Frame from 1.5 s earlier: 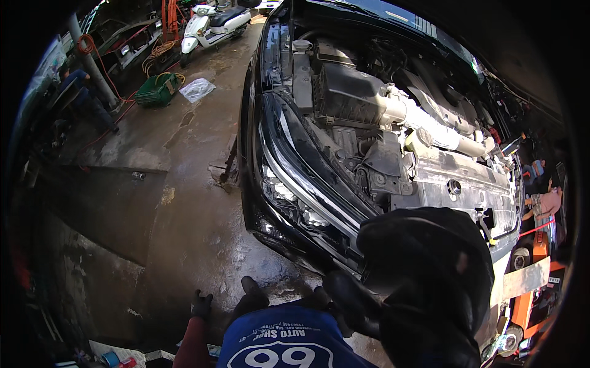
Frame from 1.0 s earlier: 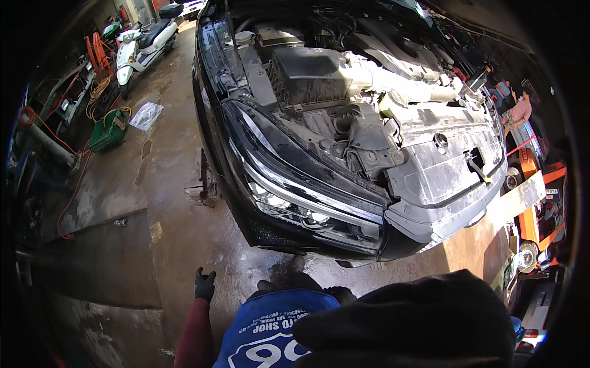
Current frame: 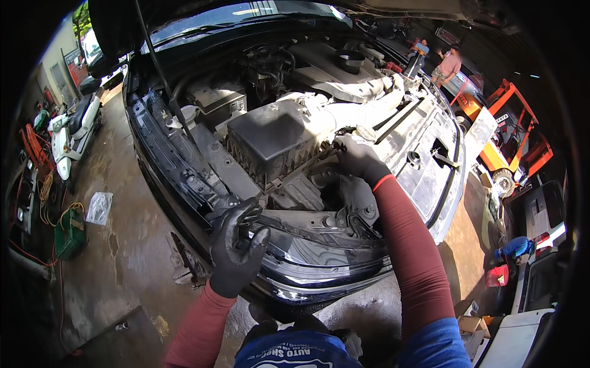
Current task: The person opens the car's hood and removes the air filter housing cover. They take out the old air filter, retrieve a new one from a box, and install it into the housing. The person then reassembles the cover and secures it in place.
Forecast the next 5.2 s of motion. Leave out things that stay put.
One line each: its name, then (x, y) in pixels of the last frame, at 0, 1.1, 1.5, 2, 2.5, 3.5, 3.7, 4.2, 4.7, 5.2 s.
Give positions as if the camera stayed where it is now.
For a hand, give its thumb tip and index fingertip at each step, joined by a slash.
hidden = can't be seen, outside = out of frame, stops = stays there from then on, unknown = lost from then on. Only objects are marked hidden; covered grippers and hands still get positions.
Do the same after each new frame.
left hand: (265, 233)/(250, 204) (267, 237)/(251, 215) (277, 234)/(259, 211) (183, 199)/(177, 162) (179, 211)/(189, 194) (229, 185)/(216, 165) (259, 173)/(248, 157) (266, 170)/(249, 165) (262, 164)/(251, 158) (258, 117)/(232, 117)
right hand: (334, 158)/(333, 149) (301, 120)/(306, 119) (264, 94)/(268, 98) (267, 89)/(277, 84) (278, 109)/(280, 103) (317, 164)/(322, 150) (302, 165)/(307, 155) (295, 167)/(313, 150) stops

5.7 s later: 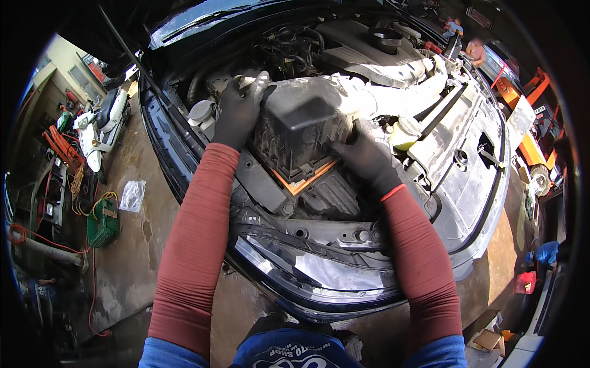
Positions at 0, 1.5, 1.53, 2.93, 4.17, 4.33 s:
black air filter housing cover: (300, 118) (295, 89) (296, 89) (299, 109) (419, 215) hidden
dirty grey air filter with orange rim: (302, 177) (295, 152) (294, 152) (465, 177) outside outside
left hand: (265, 77)/(254, 81) (204, 101)/(254, 102) (203, 101)/(254, 101) (271, 119)/(281, 124) (387, 350)/(391, 342) (442, 338)/(444, 329)
right hand: (330, 144)/(341, 134) (323, 151)/(324, 134) (322, 153)/(323, 134) (518, 166)/(506, 154) outside outside

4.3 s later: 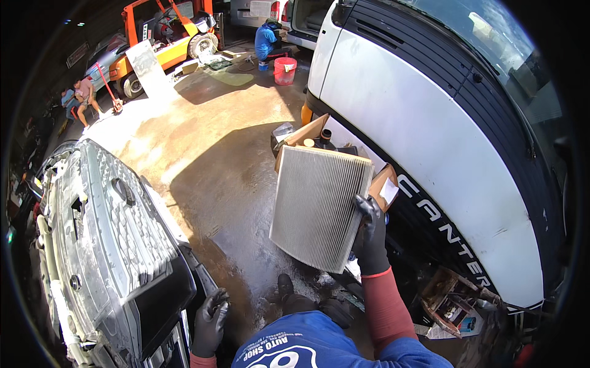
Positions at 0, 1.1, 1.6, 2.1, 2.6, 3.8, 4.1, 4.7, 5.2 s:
dirty grey air filter with orange rim: (319, 208) (341, 148) hidden hidden hidden hidden hidden hidden hidden
blue Fleetmax filter box: hidden hidden hidden (190, 61) (190, 61) (193, 68) (192, 57) (177, 68) (177, 69)
left hand: (226, 305)/(223, 292) (259, 117)/(281, 123) (189, 109)/(187, 113) (175, 114)/(174, 117) (173, 63)/(173, 65) (187, 70)/(189, 73) (187, 64)/(188, 66) (171, 68)/(173, 72) (170, 69)/(171, 73)
right hand: (356, 208)/(353, 198) (322, 170)/(338, 154) (243, 96)/(251, 96) (217, 69)/(222, 69) (226, 71)/(227, 72) (194, 65)/(197, 64) (196, 52)/(195, 54) (194, 68)/(192, 70) (200, 65)/(202, 65)

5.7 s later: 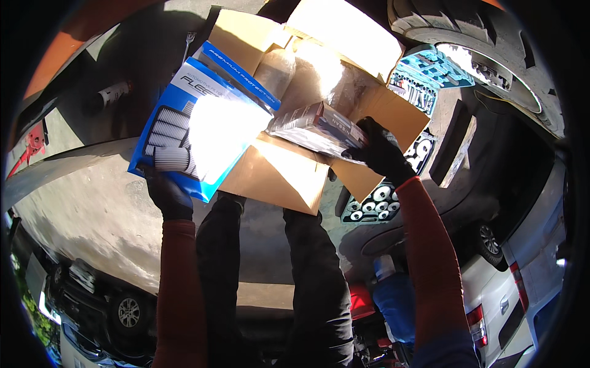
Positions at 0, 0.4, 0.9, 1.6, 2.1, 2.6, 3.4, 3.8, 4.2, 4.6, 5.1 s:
blue Fleetmax filter box: (203, 127) (269, 74) stops
glossy grey filter box: (318, 131) (391, 189) outside outside (330, 312) (313, 154) hidden hidden hidden (383, 136) (383, 136)
yellow air filter with red rim: hidden hidden hidden hidden hidden hidden hidden outside outside (406, 348) (400, 320)
clear plastic bag: hidden hidden hidden hidden outside hidden hidden hidden outside (263, 306) (243, 210)
left hand: (146, 164)/(148, 158) (287, 148)/(263, 128) (324, 337)/(429, 286) outside (274, 333)/(289, 320) (288, 224)/(267, 181) outside outside outside (175, 316)/(175, 303) (200, 184)/(196, 171)
right hand: (345, 152)/(357, 126) (377, 200)/(377, 187) (422, 308)/(434, 289) outside unknown

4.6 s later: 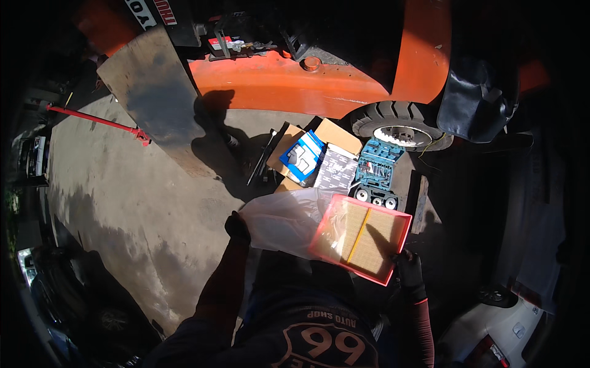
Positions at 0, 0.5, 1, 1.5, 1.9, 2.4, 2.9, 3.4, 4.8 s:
yellow air filter with red rim: (361, 238) (377, 289) (337, 296) (349, 250) (251, 301) outside outside outside outside
clear plastic bag: (286, 221) (287, 190) (317, 184) (319, 187) (319, 187) hidden hidden hidden hidden
left hand: (243, 208)/(241, 212) (275, 174)/(274, 171) (316, 188)/(311, 180) (236, 223)/(232, 220) (231, 334)/(231, 330) outside outside outside outside
right hand: (393, 260)/(391, 259) (381, 313)/(380, 317) (338, 315)/(340, 318) (361, 274)/(368, 279) (284, 310)/(286, 303) outside/(206, 366) outside outside outside

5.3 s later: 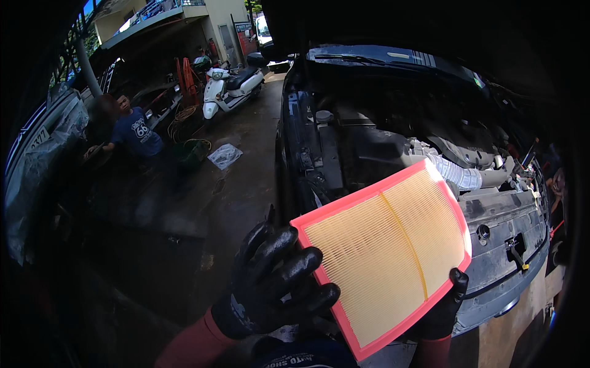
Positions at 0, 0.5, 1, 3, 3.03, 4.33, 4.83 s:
black air filter housing cover: (376, 155) (376, 155) (378, 149) (397, 129) (399, 128) (390, 127) (389, 127)
yellow air filter with red rim: (387, 253) (459, 332) (410, 313) (378, 181) (378, 179) (374, 186) (372, 184)
left hand: (314, 294)/(332, 282) (285, 143)/(286, 131) (353, 154)/(379, 131) (391, 108)/(384, 107) (392, 109)/(386, 106) (386, 109)/(389, 98) (385, 113)/(387, 99)
right hand: (458, 279)/(438, 258) (471, 366)/(474, 348) outside (419, 185)/(411, 188) (418, 182)/(411, 187) (395, 201)/(406, 210) (397, 200)/(405, 203)

